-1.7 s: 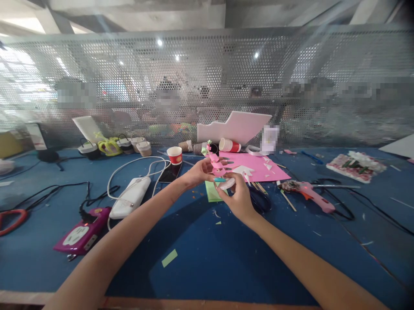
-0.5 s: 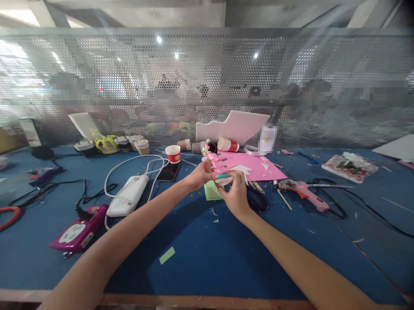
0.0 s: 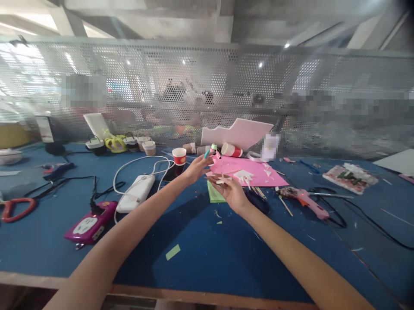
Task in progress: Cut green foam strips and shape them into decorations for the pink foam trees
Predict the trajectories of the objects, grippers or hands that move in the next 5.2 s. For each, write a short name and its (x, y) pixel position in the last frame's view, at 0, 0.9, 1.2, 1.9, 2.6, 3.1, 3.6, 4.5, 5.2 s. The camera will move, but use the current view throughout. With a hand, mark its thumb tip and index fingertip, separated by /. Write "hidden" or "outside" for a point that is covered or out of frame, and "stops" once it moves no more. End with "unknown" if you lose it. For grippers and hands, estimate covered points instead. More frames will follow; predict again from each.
pink foam tree with green top: (215, 158) (210, 159) (211, 159) (211, 157) (207, 159) stops
left hand: (210, 157)/(215, 154) (211, 174)/(217, 159) (212, 175)/(218, 161) (213, 172)/(216, 162) (216, 171)/(219, 162) (218, 170)/(218, 166) (218, 168)/(217, 168) (221, 175)/(218, 158) (221, 173)/(218, 156)

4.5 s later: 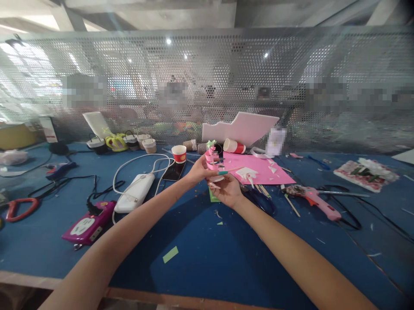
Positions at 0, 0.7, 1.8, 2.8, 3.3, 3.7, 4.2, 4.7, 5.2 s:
pink foam tree with green top: (210, 156) (208, 157) (212, 158) (207, 155) (213, 158) (214, 157) (212, 157) (209, 153) (198, 149)
white round foam base: (216, 178) (216, 180) (217, 178) (214, 181) (218, 178) (219, 177) (217, 178) (209, 164) (197, 158)
left hand: (221, 174)/(218, 155) (221, 172)/(218, 154) (217, 175)/(221, 167) (214, 162)/(213, 157) (222, 174)/(220, 166) (214, 175)/(219, 166) (216, 174)/(216, 168) (212, 169)/(210, 156) (201, 161)/(195, 150)
right hand: (220, 173)/(214, 174) (219, 174)/(212, 174) (219, 173)/(215, 176) (215, 176)/(205, 176) (220, 172)/(216, 176) (221, 173)/(217, 174) (221, 176)/(220, 174) (219, 176)/(212, 173) (211, 180)/(206, 178)

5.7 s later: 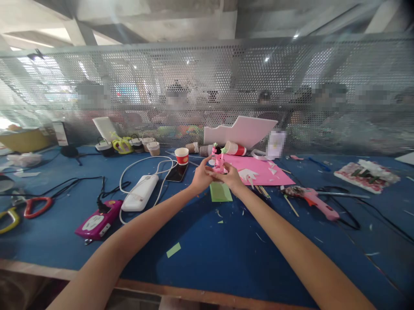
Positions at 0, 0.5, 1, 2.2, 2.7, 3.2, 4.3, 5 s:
pink foam tree with green top: (218, 160) (219, 158) (218, 159) (220, 160) (221, 161) (204, 151) stops
white round foam base: (218, 171) (218, 169) (217, 168) (219, 171) (220, 170) (204, 164) (203, 161) (203, 161)
left hand: (215, 176)/(212, 158) (220, 175)/(210, 155) (221, 177)/(212, 156) (223, 179)/(214, 157) (222, 178)/(213, 157) (205, 163)/(196, 149) (203, 160)/(197, 151) (202, 162)/(197, 153)
right hand: (211, 173)/(215, 163) (216, 170)/(220, 157) (217, 169)/(220, 162) (219, 167)/(222, 160) (220, 165)/(221, 160) unknown

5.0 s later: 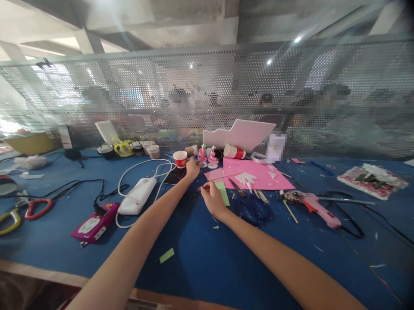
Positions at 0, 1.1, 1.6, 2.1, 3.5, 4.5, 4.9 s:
green foam sheet: (223, 193) (223, 193) (208, 183) (204, 179) (202, 175) (202, 175) (211, 184)
blue-handled scissors: (248, 205) (248, 205) (248, 205) (248, 205) (248, 205) (234, 190) (248, 195)
left hand: (201, 166)/(195, 156) (215, 200)/(221, 192) (212, 189)/(210, 166) (203, 173)/(200, 163) (201, 169)/(199, 162) (206, 172)/(204, 165) (217, 177)/(211, 168)
right hand: (202, 188)/(203, 189) (205, 192)/(205, 181) (223, 206)/(219, 199) (217, 214)/(212, 211) (247, 205)/(252, 193) (238, 192)/(236, 187) (239, 187)/(239, 189)

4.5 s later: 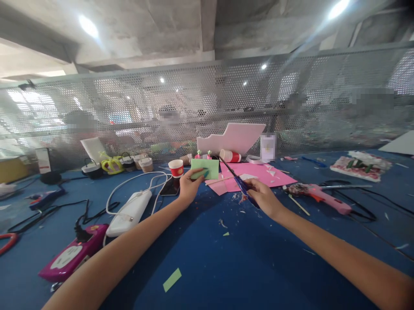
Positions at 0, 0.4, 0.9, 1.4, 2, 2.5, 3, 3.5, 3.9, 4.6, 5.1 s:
green foam sheet: (205, 169) (217, 168) (225, 177) (223, 178) (223, 178) (224, 179) (221, 181) (224, 178) (223, 179) (214, 161) (220, 165)
blue-handled scissors: (241, 183) (258, 182) (261, 184) (259, 185) (257, 185) (258, 186) (255, 186) (257, 185) (257, 184) (254, 184) (249, 187)
left hand: (206, 175)/(203, 170) (219, 177)/(211, 169) (227, 187)/(222, 178) (225, 186)/(220, 177) (226, 189)/(217, 176) (224, 185)/(220, 181) (226, 189)/(225, 187) (227, 193)/(226, 181) (226, 189)/(225, 172) (218, 172)/(212, 154) (221, 174)/(217, 156)
right hand: (243, 191)/(240, 187) (243, 183)/(244, 186) (245, 182)/(246, 183) (243, 185)/(246, 185) (241, 187)/(245, 187) (241, 186)/(245, 187) (239, 189)/(244, 189) (241, 187)/(246, 187) (240, 188)/(247, 187) (243, 184)/(238, 189) (238, 196)/(238, 194)

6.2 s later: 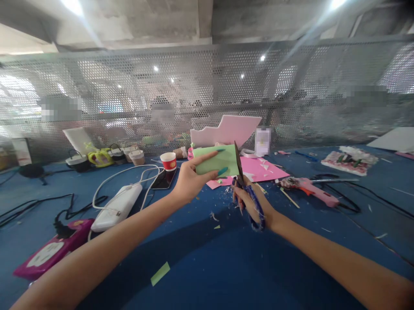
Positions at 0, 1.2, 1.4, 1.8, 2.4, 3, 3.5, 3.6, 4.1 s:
green foam sheet: (216, 161) (216, 161) (217, 163) (216, 163) (216, 164) (216, 164) (208, 156) (207, 154) (213, 158)
left hand: (222, 173)/(218, 152) (220, 171)/(216, 152) (223, 172)/(216, 153) (223, 174)/(216, 155) (223, 174)/(216, 155) (222, 174)/(215, 154) (214, 166)/(206, 147) (213, 165)/(205, 145) (218, 170)/(212, 149)

